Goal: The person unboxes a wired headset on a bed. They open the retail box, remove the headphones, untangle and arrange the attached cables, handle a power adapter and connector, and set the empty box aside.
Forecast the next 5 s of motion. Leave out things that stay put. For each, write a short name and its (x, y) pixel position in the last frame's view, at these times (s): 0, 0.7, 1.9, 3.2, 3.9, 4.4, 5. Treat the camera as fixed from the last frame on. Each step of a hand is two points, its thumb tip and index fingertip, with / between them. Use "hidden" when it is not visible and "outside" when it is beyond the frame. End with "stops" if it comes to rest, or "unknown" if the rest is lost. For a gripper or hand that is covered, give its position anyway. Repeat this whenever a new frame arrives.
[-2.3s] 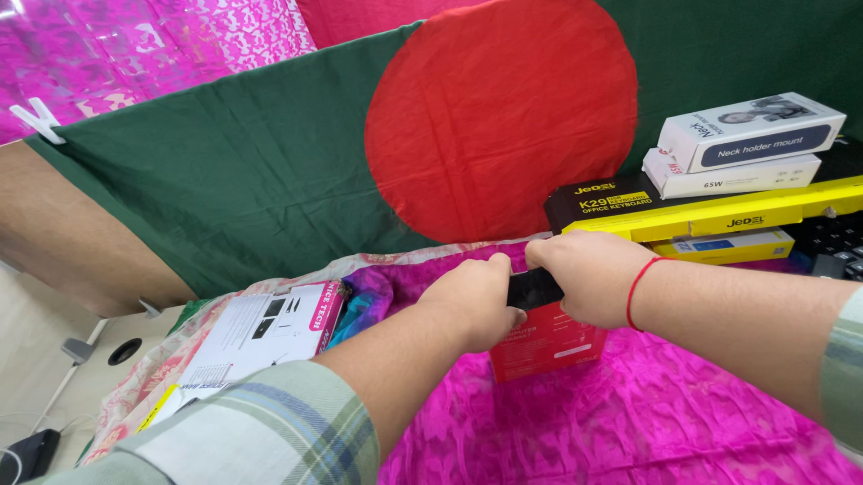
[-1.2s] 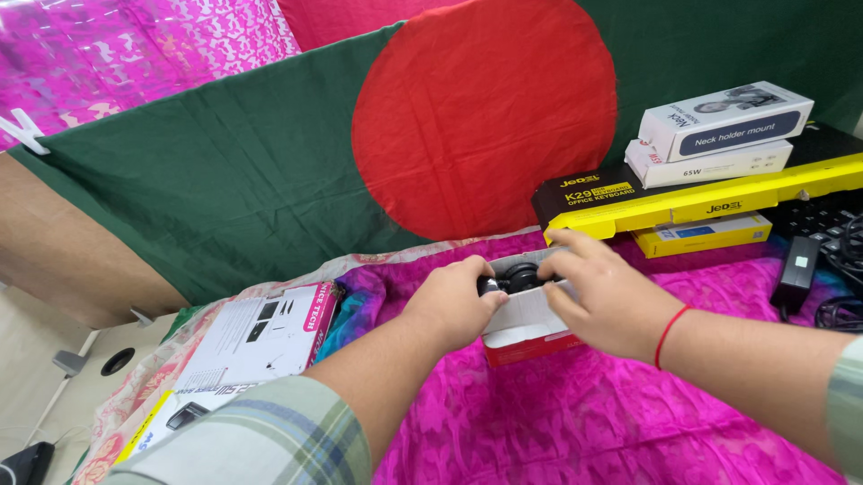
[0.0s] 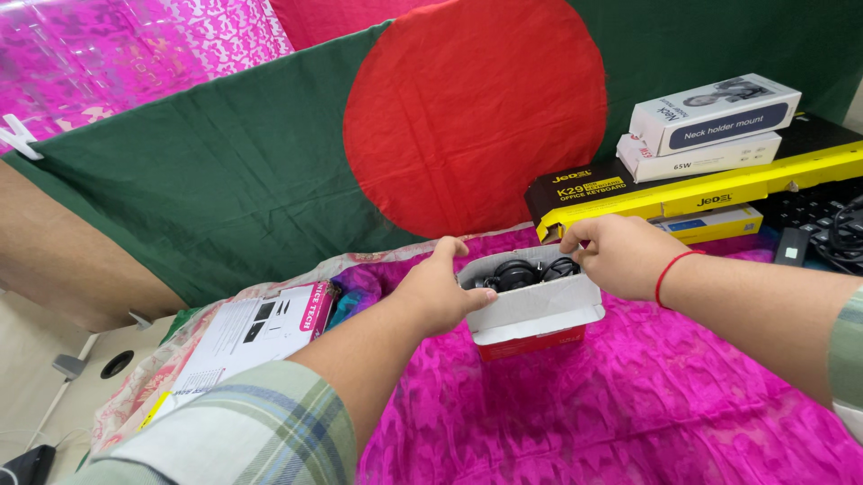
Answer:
red headset retail box: (530, 307) (524, 311) (539, 317) (528, 330) (499, 315) (475, 314) (452, 260)
black wired headset: (519, 275) (517, 279) (506, 278) (505, 288) (507, 287) (519, 275) (590, 340)
left hand: (489, 298)/(459, 255) (501, 305)/(486, 294) (505, 312)/(483, 289) (507, 338)/(494, 278) (471, 324)/(465, 274) (443, 325)/(440, 284) (427, 289)/(410, 253)
right hand: (577, 258)/(569, 255) (554, 276)/(540, 270) (510, 301)/(517, 275) (530, 335)/(527, 297) (529, 325)/(519, 294) (540, 311)/(524, 276) (612, 346)/(597, 324)

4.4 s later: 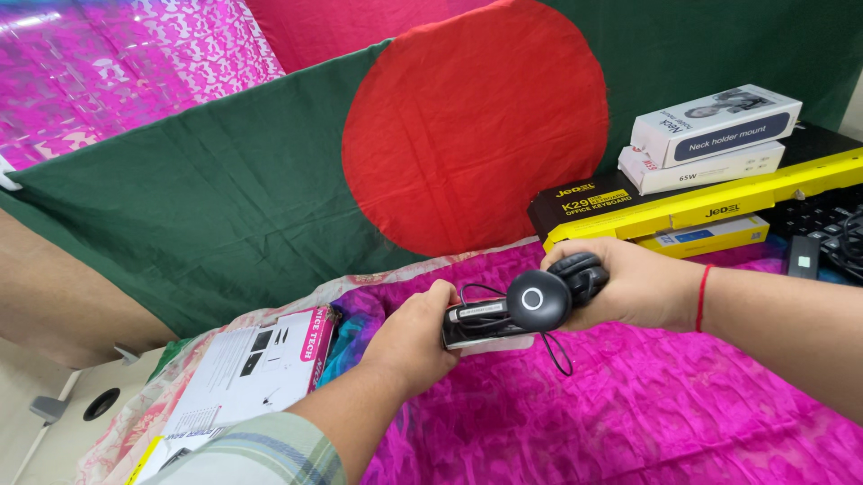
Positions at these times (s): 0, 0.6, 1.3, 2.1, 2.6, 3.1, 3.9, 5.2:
red headset retail box: (488, 337) (462, 281) (519, 294) (522, 351) (522, 347) (523, 339) (522, 349) (581, 220)
black wired headset: (539, 298) (611, 360) (657, 355) (666, 373) stops
black USB adapter cable with inline control: hidden (561, 394) (588, 352) stops
left hand: (455, 349)/(450, 306) (436, 312)/(417, 276) (489, 325)/(462, 282) (434, 295)/(437, 291) (445, 314)/(460, 310) (454, 311)/(451, 283) (454, 300)/(455, 296) (542, 293)/(525, 262)
right hand: (560, 334)/(540, 296) (632, 365)/(615, 342) (653, 351)/(652, 298) (562, 323)/(551, 284) (606, 341)/(556, 289) (568, 286)/(557, 267) (562, 280)/(560, 292) (589, 260)/(582, 260)

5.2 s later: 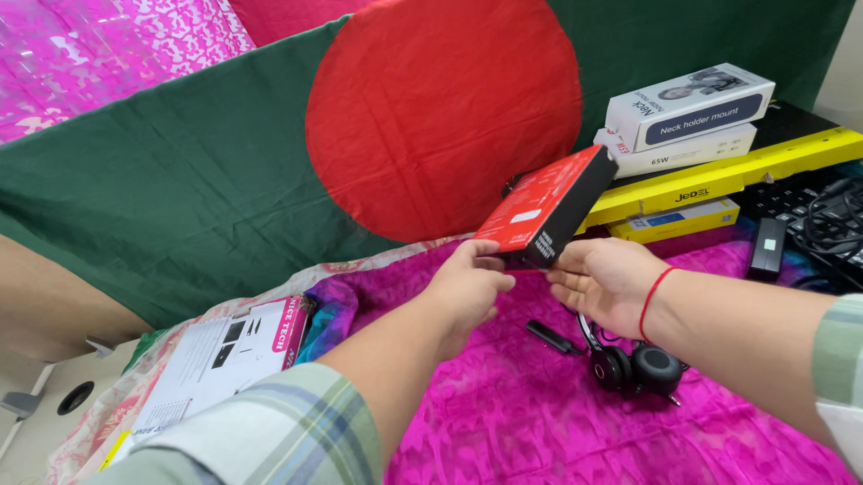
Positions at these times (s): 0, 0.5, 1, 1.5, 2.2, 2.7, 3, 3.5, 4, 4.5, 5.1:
red headset retail box: (546, 207) (520, 198) (562, 179) (611, 161) stops
black wired headset: (631, 358) (631, 358) (631, 358) (631, 358) (631, 349) (621, 328) (594, 309) (521, 265) (520, 276) (495, 277) (495, 258)
black USB adapter cable with inline control: (550, 337) (550, 337) (550, 337) (550, 337) (550, 337) (550, 337) (550, 337) (528, 339) (523, 343) stops
left hand: (512, 281)/(496, 249) (537, 264)/(528, 241) (524, 246)/(514, 227) (510, 261)/(500, 248) (526, 318)/(520, 313) (568, 363)/(542, 348) (590, 335)/(543, 316) (505, 275)/(517, 277) (508, 305)/(501, 296) (490, 304)/(480, 296) (486, 282)/(475, 281)
right hand: (559, 246)/(553, 245) (555, 217)/(548, 239) (550, 210)/(540, 219) (587, 195)/(583, 208) (619, 339)/(629, 301) (625, 373)/(633, 322) (595, 334)/(608, 314) (592, 248)/(593, 268) (546, 300)/(546, 294) (618, 263)/(625, 281) (612, 310)/(626, 304)

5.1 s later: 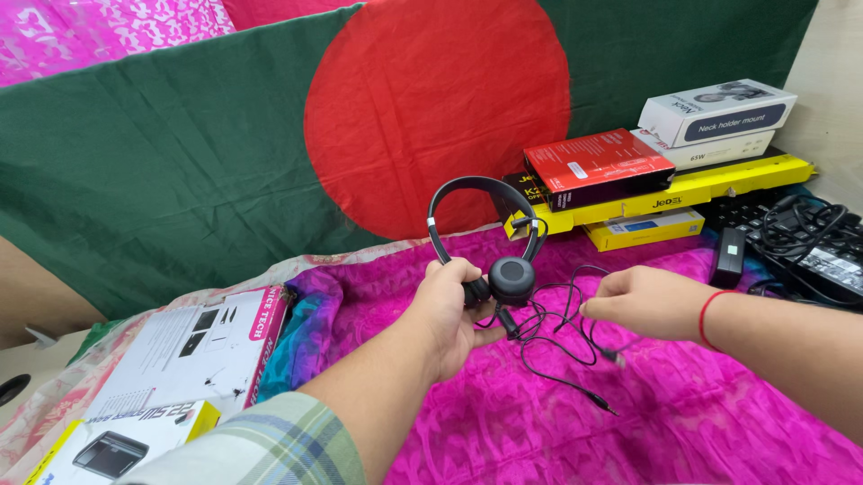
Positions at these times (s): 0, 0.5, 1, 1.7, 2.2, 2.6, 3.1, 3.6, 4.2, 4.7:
black wired headset: (488, 249) (522, 239) (541, 246) (528, 243) (532, 257) (545, 261) (539, 263) (513, 250) (417, 196) (405, 219)
left hand: (480, 271)/(467, 271) (504, 258)/(500, 265) (521, 253)/(524, 270) (542, 257)/(509, 260) (555, 293)/(507, 274) (562, 305)/(513, 279) (554, 296)/(508, 280) (538, 275)/(499, 271) (454, 206)/(450, 211) (448, 259)/(396, 243)
right hand: (593, 308)/(605, 303) (558, 261)/(540, 246) (557, 256)/(561, 256) (554, 254)/(566, 230) (569, 254)/(572, 250) (573, 234)/(583, 242) (608, 210)/(612, 224) (564, 233)/(561, 260) (546, 369)/(551, 370) (646, 279)/(676, 285)

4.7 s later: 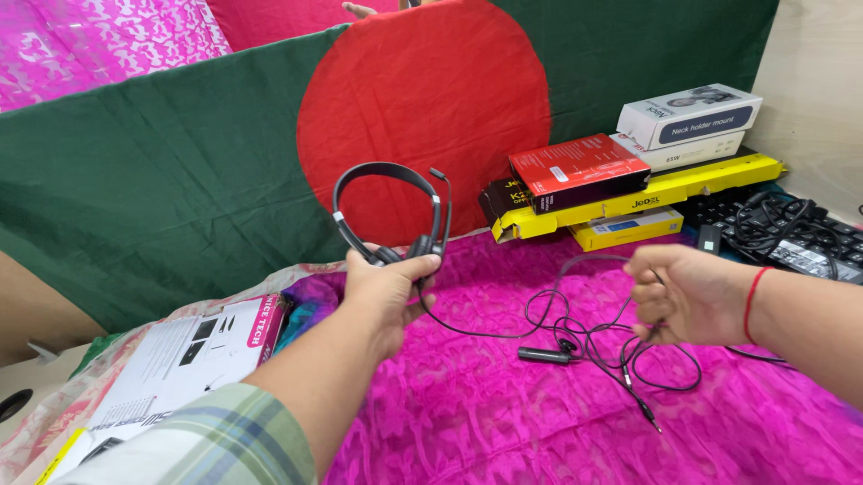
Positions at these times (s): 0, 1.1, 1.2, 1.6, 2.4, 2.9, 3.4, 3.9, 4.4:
black wired headset: (391, 222) (407, 201) (383, 201) (434, 230) (515, 269) (538, 247) (487, 202) (399, 175) (488, 217)
left hand: (436, 262)/(386, 248) (439, 211)/(438, 213) (412, 206)/(413, 210) (470, 261)/(447, 253) (545, 289)/(537, 290) (562, 264)/(561, 270) (505, 191)/(516, 202) (425, 171)/(426, 185) (512, 231)/(500, 245)
right hand: (628, 275)/(656, 280) (547, 348)/(545, 341) (573, 344)/(609, 352) (617, 281)/(630, 286) (536, 305)/(529, 309) (554, 272)/(535, 293) (604, 294)/(573, 263) (623, 338)/(624, 331) (670, 203)/(646, 233)

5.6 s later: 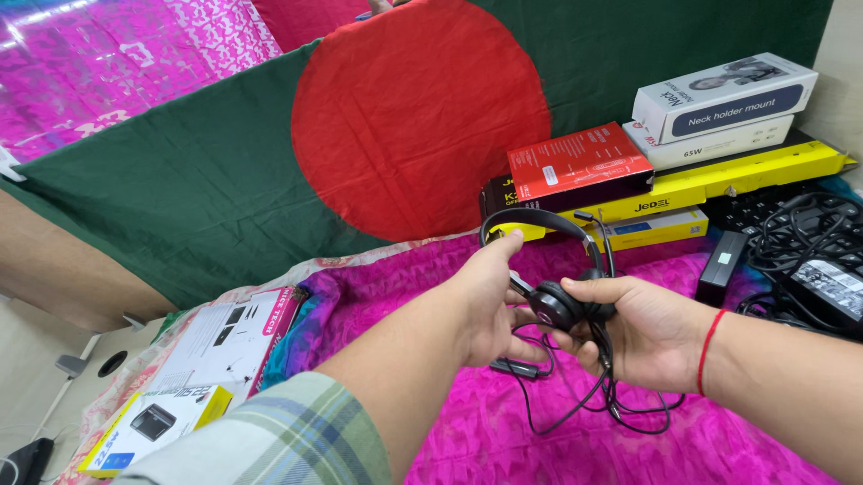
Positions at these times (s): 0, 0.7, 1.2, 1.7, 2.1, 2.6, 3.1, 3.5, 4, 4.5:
black wired headset: (549, 276) (581, 150) (850, 194) (819, 199) (811, 213) (811, 213) (811, 213) (811, 213) (811, 213) (693, 176)
black USB adapter cable with inline control: (515, 368) (515, 368) (515, 368) (515, 368) (515, 368) (525, 371) (515, 365) (620, 282) (846, 233) (710, 222)
left hand: (513, 236)/(521, 284) (578, 312)/(581, 261) (523, 315)/(523, 317) (508, 327)/(509, 323) (447, 348)/(449, 341) (413, 372)/(423, 366) (447, 367)/(459, 367) (498, 354)/(509, 351) (539, 345)/(543, 341) (569, 285)/(573, 292)
right hand: (567, 283)/(555, 306) (610, 136)/(582, 159) (832, 189)/(835, 247) (792, 195)/(859, 148) (625, 347)/(616, 292) (564, 399)/(562, 369) (554, 379)/(573, 371) (657, 295)/(651, 311) (836, 231)/outside (731, 221)/(743, 219)

